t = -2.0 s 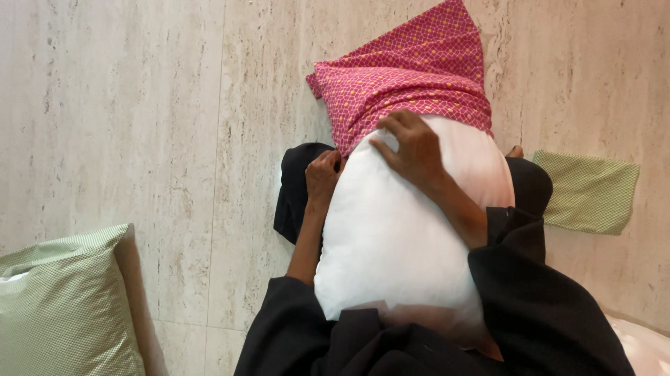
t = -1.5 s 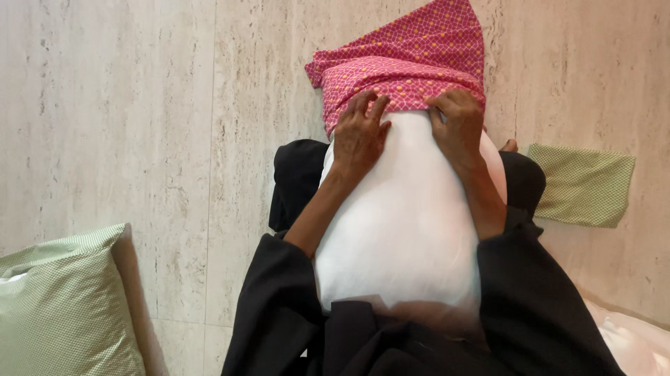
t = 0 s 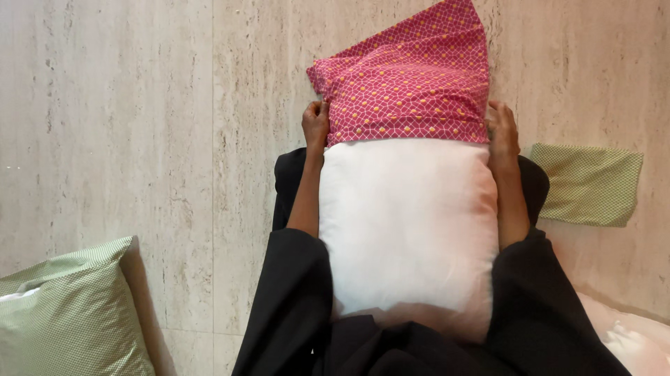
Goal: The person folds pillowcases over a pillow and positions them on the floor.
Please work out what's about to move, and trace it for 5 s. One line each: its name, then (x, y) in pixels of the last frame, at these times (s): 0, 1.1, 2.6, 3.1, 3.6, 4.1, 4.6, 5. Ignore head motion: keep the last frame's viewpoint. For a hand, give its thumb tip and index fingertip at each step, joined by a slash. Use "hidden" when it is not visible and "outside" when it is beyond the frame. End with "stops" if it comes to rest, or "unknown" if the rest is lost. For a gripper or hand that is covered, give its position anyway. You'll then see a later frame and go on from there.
pink patterned pillowcase: (408, 84) (392, 83) (402, 102) (399, 102) (396, 100) (402, 110) (395, 105) (392, 113)
left hand: (325, 103)/(326, 107) (304, 105)/(310, 107) (336, 125)/(337, 122) (321, 121)/(324, 121) (310, 117)/(323, 105) (311, 125)/(320, 114) (320, 120)/(311, 106) (323, 141)/(323, 135)
right hand: (494, 108)/(490, 97) (475, 90)/(475, 86) (480, 123)/(476, 115) (480, 119)/(475, 114) (482, 114)/(476, 105) (483, 117)/(481, 111) (478, 113)/(485, 100) (473, 125)/(470, 123)

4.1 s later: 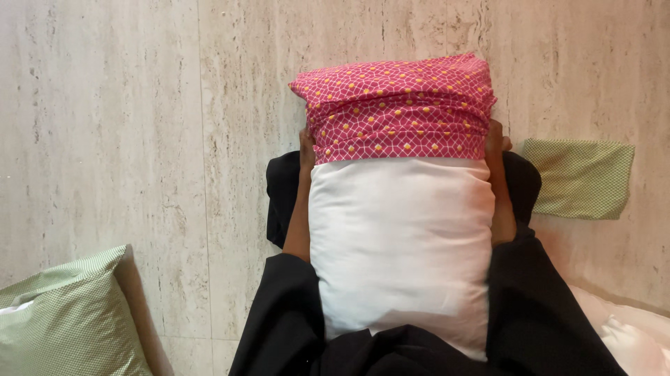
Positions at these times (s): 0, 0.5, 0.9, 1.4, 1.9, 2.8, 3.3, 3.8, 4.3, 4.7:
pink patterned pillowcase: (398, 108) (389, 103) (387, 113) (390, 112) (382, 97) (384, 107) (389, 107) (379, 97) (382, 96) (389, 98)
left hand: (306, 126)/(314, 114) (314, 122)/(304, 107) (318, 143)/(317, 137) (330, 138)/(324, 150) (448, 133)/(436, 99) (438, 122)/(438, 109) (450, 124)/(437, 122) (312, 104)/(301, 95) (302, 108)/(306, 111) (320, 114)/(320, 113)
right hand: (480, 113)/(478, 107) (475, 109)/(481, 96) (470, 123)/(467, 120) (479, 129)/(473, 126) (462, 121)/(452, 120) (456, 110)/(453, 107) (480, 118)/(482, 114) (422, 91)/(425, 85) (396, 97)/(403, 105) (392, 115)/(395, 112)

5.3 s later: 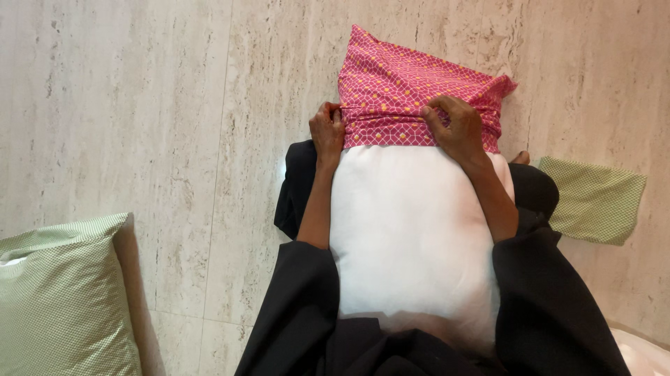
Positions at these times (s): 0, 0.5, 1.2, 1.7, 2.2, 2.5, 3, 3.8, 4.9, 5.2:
pink patterned pillowcase: (417, 96) (405, 114) (405, 113) (421, 107) (417, 112) (422, 110) (415, 108) (414, 106) (417, 114) (420, 134)
white pillow: (415, 202) (410, 209) (409, 212) (410, 209) (409, 213) (412, 211) (411, 208) (412, 208) (412, 210) (414, 220)
left hand: (337, 109)/(338, 106) (341, 134)/(346, 130) (340, 133)/(338, 136) (341, 130)/(337, 125) (353, 137)/(344, 130) (359, 143)/(353, 131) (356, 142)/(353, 131) (354, 141)/(352, 131) (347, 135)/(331, 121) (329, 159)/(325, 141)
right hand: (423, 109)/(429, 108) (437, 114)/(441, 119) (483, 124)/(484, 107) (501, 138)/(493, 135) (485, 139)/(485, 134) (499, 135)/(501, 129) (481, 113)/(482, 108) (488, 112)/(487, 108) (504, 134)/(496, 128) (519, 161)/(504, 149)

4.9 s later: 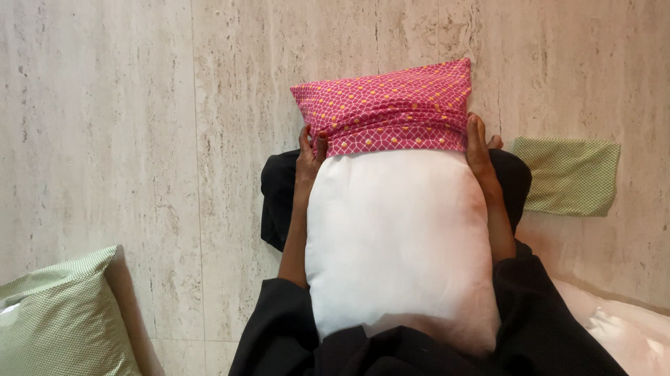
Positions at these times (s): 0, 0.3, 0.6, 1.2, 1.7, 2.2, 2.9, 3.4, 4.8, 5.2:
pink patterned pillowcase: (389, 109) (392, 129) (387, 98) (385, 96) (391, 119) (373, 122) (373, 108) (389, 126) (394, 109) (390, 114)
white pillow: (397, 204) (397, 214) (396, 198) (395, 192) (395, 220) (396, 212) (379, 192) (378, 203) (395, 205) (385, 196)
left hand: (323, 137)/(306, 125) (305, 164)/(301, 146) (313, 133)/(304, 117) (362, 137)/(361, 129) (367, 210)/(363, 207) (374, 209)/(369, 207) (450, 218)/(449, 183) (451, 219)/(450, 202) (340, 190)/(333, 194) (373, 234)/(365, 201)
right hand: (476, 118)/(469, 113) (492, 144)/(477, 134) (472, 129)/(483, 114) (425, 133)/(425, 127) (433, 207)/(436, 206) (443, 136)/(457, 130) (454, 153)/(458, 154) (470, 219)/(476, 218) (369, 161)/(389, 168) (408, 177)/(418, 157)

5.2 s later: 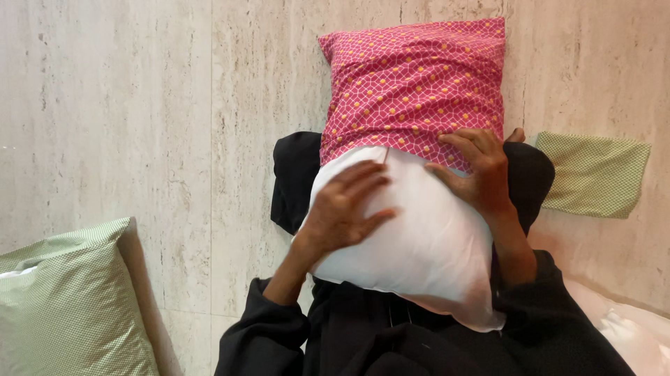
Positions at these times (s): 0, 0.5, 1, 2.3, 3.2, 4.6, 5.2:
pink patterned pillowcase: (417, 94) (413, 108) (416, 110) (409, 63) (435, 57) (433, 47) (365, 90)
white pillow: (406, 178) (375, 208) (396, 202) (387, 148) (399, 140) (425, 138) (405, 165)
left hand: (390, 216)/(384, 182) (454, 250)/(453, 194) (450, 270)/(455, 222) (434, 169)/(431, 176) (314, 122)/(315, 116) (358, 94)/(357, 84) (324, 169)/(314, 165)
right hand: (430, 161)/(443, 141) (429, 212)/(430, 205) (479, 182)/(487, 177) (470, 183)/(476, 190) (432, 194)/(446, 170) (390, 220)/(389, 182) (370, 221)/(345, 188)

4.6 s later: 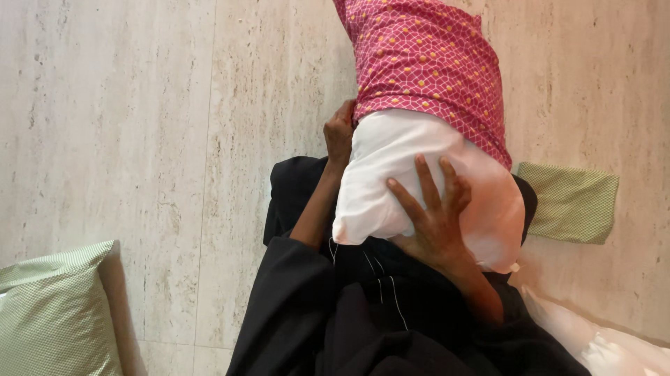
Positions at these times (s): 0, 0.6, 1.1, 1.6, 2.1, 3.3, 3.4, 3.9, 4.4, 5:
pink patterned pillowcase: (429, 65) (373, 93) (376, 89) (395, 101) (413, 92) (427, 82) (427, 81) (408, 90) (409, 104) (398, 112)
white pillow: (424, 141) (403, 172) (401, 190) (336, 205) (393, 195) (415, 166) (414, 164) (424, 188) (418, 204) (410, 209)
left hand: (357, 112)/(355, 102) (324, 179)/(315, 175) (401, 150)/(408, 126) (436, 214)/(441, 206) (340, 161)/(339, 150) (348, 149)/(342, 146) (353, 166)/(348, 164) (330, 228)/(339, 228) (301, 230)/(310, 222) (442, 250)/(455, 237)
right hand: (390, 223)/(391, 183) (368, 229)/(346, 195) (382, 242)/(390, 184) (386, 207)/(395, 189) (410, 197)/(438, 169) (411, 178)/(427, 174) (407, 177)/(420, 170) (372, 200)/(363, 174) (440, 179)/(452, 163) (440, 162)/(461, 144)

